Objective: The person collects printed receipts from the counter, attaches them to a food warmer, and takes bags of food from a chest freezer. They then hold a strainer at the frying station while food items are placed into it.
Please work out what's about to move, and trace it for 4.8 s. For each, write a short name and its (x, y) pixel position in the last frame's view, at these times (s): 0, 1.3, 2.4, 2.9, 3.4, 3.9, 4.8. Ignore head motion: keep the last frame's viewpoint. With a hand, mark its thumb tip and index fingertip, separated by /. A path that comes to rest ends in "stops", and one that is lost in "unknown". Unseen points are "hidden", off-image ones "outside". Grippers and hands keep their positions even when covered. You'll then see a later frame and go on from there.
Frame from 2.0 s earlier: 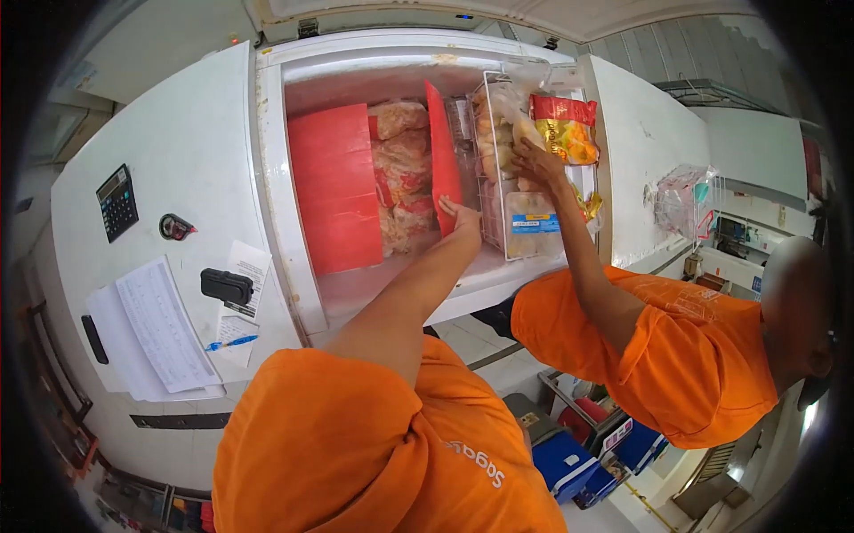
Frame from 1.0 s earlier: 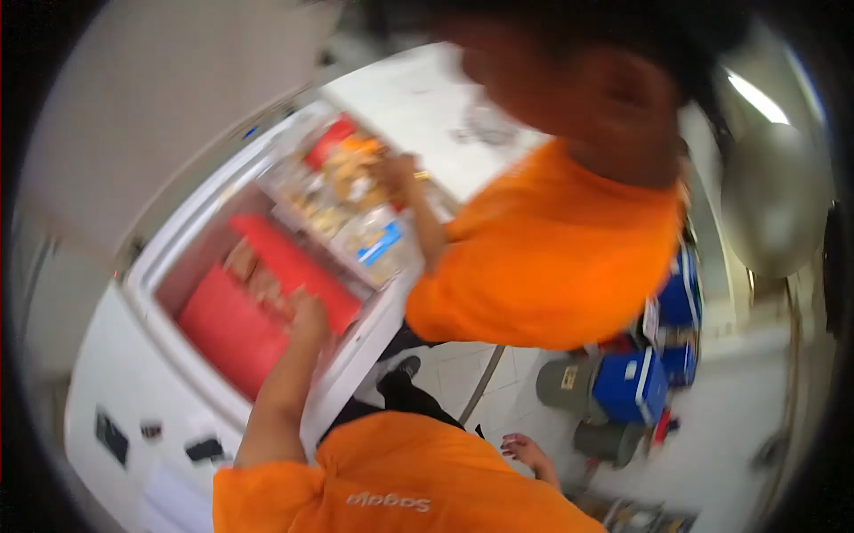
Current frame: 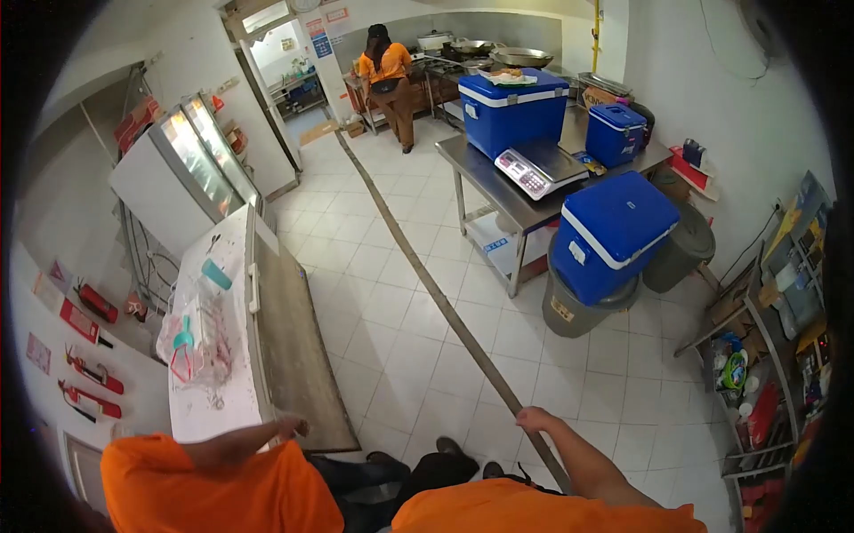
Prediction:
left hand: (308, 439)/(299, 435) (357, 239)/(354, 243) (381, 136)/(382, 138) (392, 113)/(391, 116) (429, 82)/(431, 83) (420, 100)/(420, 102) (429, 98)/(427, 101)
right hand: (516, 426)/(520, 425) (426, 193)/(430, 198) (465, 104)/(463, 107) (499, 96)/(499, 97) (495, 96)/(496, 98) (491, 86)/(495, 88) (497, 96)/(495, 94)

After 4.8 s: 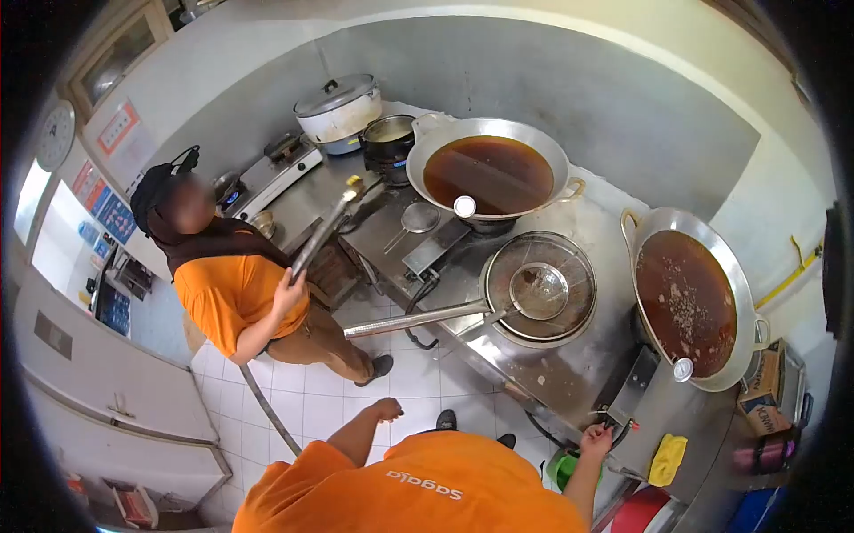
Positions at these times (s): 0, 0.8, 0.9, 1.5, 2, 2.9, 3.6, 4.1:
left hand: (405, 415)/(401, 412) (313, 336)/(295, 325) (311, 332)/(294, 321) (328, 353)/(321, 346) (376, 402)/(372, 400) (421, 410)/(415, 410) (334, 311)/(362, 307) (361, 339)/(391, 344)
right hand: (609, 424)/(604, 422) (611, 425)/(606, 423) (612, 425)/(606, 422) (606, 421)/(599, 427) (600, 427)/(608, 431) (636, 369)/(646, 350) (559, 410)/(562, 386) (492, 345)/(488, 343)

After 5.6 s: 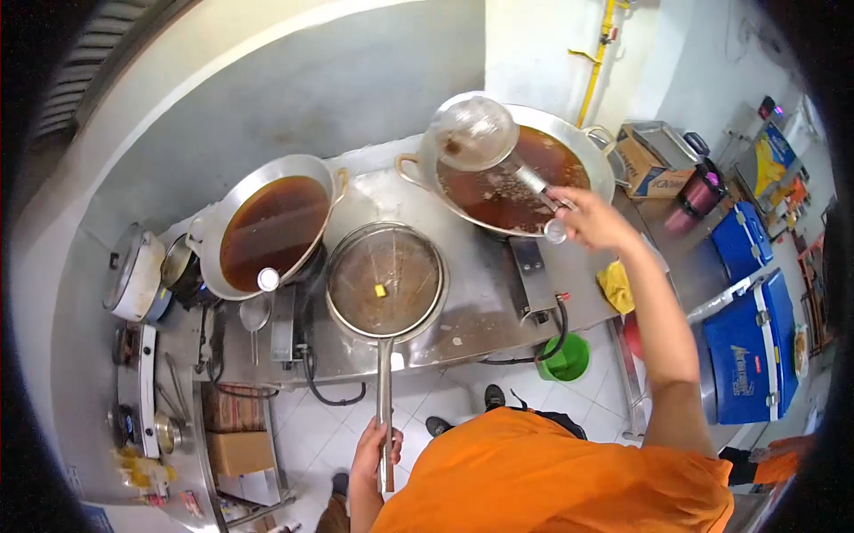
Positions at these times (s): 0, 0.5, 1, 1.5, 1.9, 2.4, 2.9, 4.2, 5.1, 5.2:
large long-handled mesh strainer: (384, 284) (388, 272) (394, 261) (397, 266) (387, 272) (359, 313) (367, 304) (377, 274) (399, 278) (400, 284)
small mesh skimmer: (478, 136) (569, 155) (530, 170) (468, 178) (453, 167) (408, 247) (403, 201) (505, 193) (447, 172) (434, 168)
left hand: (384, 424)/(392, 416) (384, 404)/(392, 396) (414, 388)/(416, 382) (416, 400)/(417, 393) (404, 436)/(407, 423) (394, 480)/(393, 467) (392, 471)/(393, 457) (397, 456)/(396, 434) (407, 421)/(411, 412) (399, 440)/(403, 430)
right hand: (560, 210)/(551, 193) (595, 195)/(595, 196) (549, 202)/(538, 199) (551, 203)/(533, 190) (552, 199)/(533, 184) (496, 286)/(473, 266) (522, 274)/(494, 246) (557, 211)/(542, 208) (550, 204)/(531, 188) (535, 208)/(517, 189)

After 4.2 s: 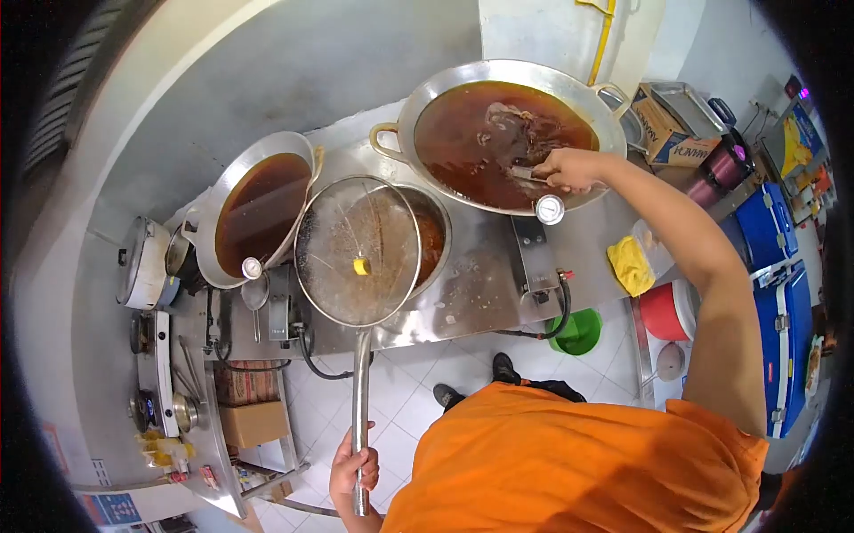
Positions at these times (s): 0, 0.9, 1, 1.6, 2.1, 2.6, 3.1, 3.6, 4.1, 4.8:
large long-handled mesh strainer: (358, 256) (379, 260) (378, 269) (334, 294) (344, 276) (379, 249) (376, 247) (376, 249) (364, 274) (340, 295)
small mesh skimmer: (500, 160) (421, 144) (403, 143) (394, 241) (410, 137) (589, 87) (546, 164) (458, 151) (428, 128) (402, 240)
left hand: (367, 448)/(371, 424) (382, 411)/(388, 401) (372, 431)/(379, 420) (336, 473)/(343, 459) (339, 452)/(347, 438) (384, 400)/(388, 388) (394, 399)/(398, 387) (395, 399)/(398, 389) (378, 449)/(378, 432) (353, 468)/(352, 454)
right hand: (555, 184)/(538, 179) (539, 181)/(518, 160) (518, 187)/(498, 163) (484, 299)/(463, 271) (533, 242)/(506, 199) (632, 143)/(631, 135) (585, 187)/(575, 185) (555, 184)/(534, 170) (545, 189)/(524, 163) (485, 309)/(464, 281)

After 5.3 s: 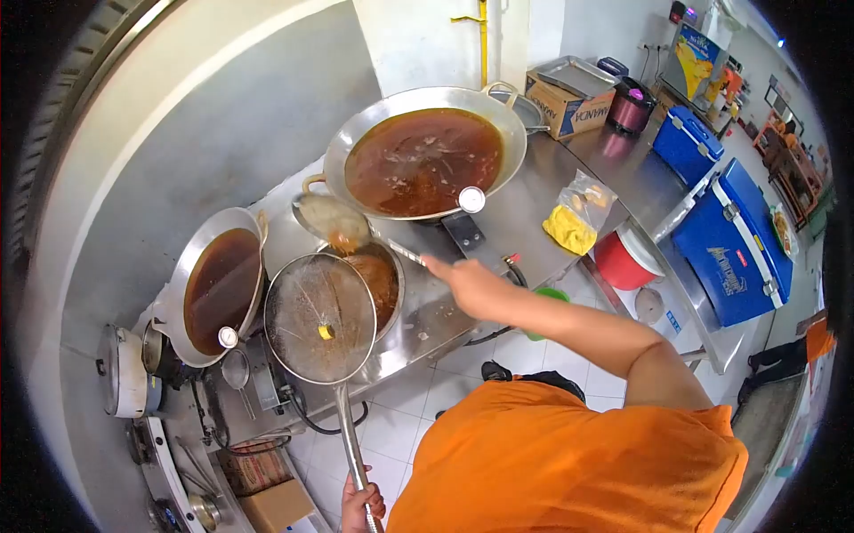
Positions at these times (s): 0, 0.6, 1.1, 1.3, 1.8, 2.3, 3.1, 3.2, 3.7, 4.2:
large long-handled mesh strainer: (322, 322) (346, 290) (319, 313) (321, 316) (333, 293) (321, 326) (314, 321) (318, 308) (332, 290) (333, 290)
small mesh skimmer: (336, 224) (480, 98) (443, 159) (425, 174) (374, 178) (319, 201) (339, 149) (392, 113) (485, 130) (436, 160)
left hand: (371, 485)/(372, 476) (391, 430)/(388, 416) (394, 421)/(395, 413) (395, 420)/(397, 415) (394, 421)/(395, 412) (398, 481)/(390, 464) (383, 475)/(376, 458) (383, 456)/(376, 439) (396, 429)/(388, 412) (405, 426)/(396, 411)
right hand: (460, 281)/(429, 257) (514, 133)/(516, 135) (463, 157)/(460, 159) (449, 175)/(437, 173) (464, 175)/(446, 168) (438, 206)/(412, 194) (457, 182)/(439, 168) (478, 140)/(464, 127) (538, 154)/(536, 155) (485, 183)/(470, 183)

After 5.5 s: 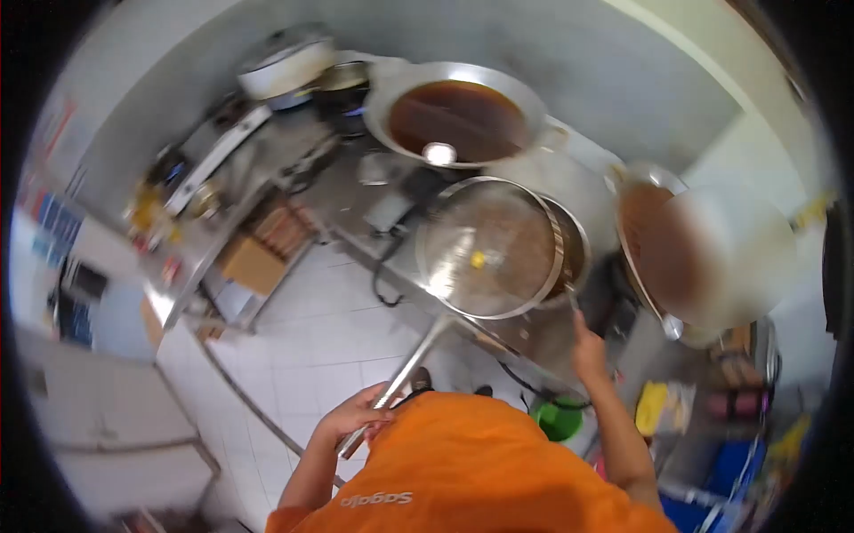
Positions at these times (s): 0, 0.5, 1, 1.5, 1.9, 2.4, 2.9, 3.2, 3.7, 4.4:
large long-handled mesh strainer: (487, 251) (502, 248) (546, 245) (549, 243) (549, 239) (550, 239) (516, 242) (514, 245) (534, 251) (554, 254)
small mesh skimmer: (560, 260) (577, 245) (728, 246) (710, 299) (666, 282) (659, 248) (647, 215) (576, 243) (617, 205) (729, 248)
left hand: (396, 419)/(404, 400) (399, 410)/(408, 390) (458, 372)/(464, 357) (462, 360)/(466, 353) (470, 366)/(475, 358) (466, 368)/(472, 358) (411, 393)/(418, 381) (390, 384)/(399, 371) (406, 380)/(416, 369) (505, 401)/(507, 387)
right hand: (586, 337)/(579, 311) (599, 343)/(598, 315) (729, 317)/(733, 305) (710, 351)/(709, 350) (692, 338)/(684, 323) (691, 325)/(686, 306) (658, 331)/(662, 300) (567, 348)/(572, 317) (602, 340)/(610, 308) (737, 318)/(740, 303)

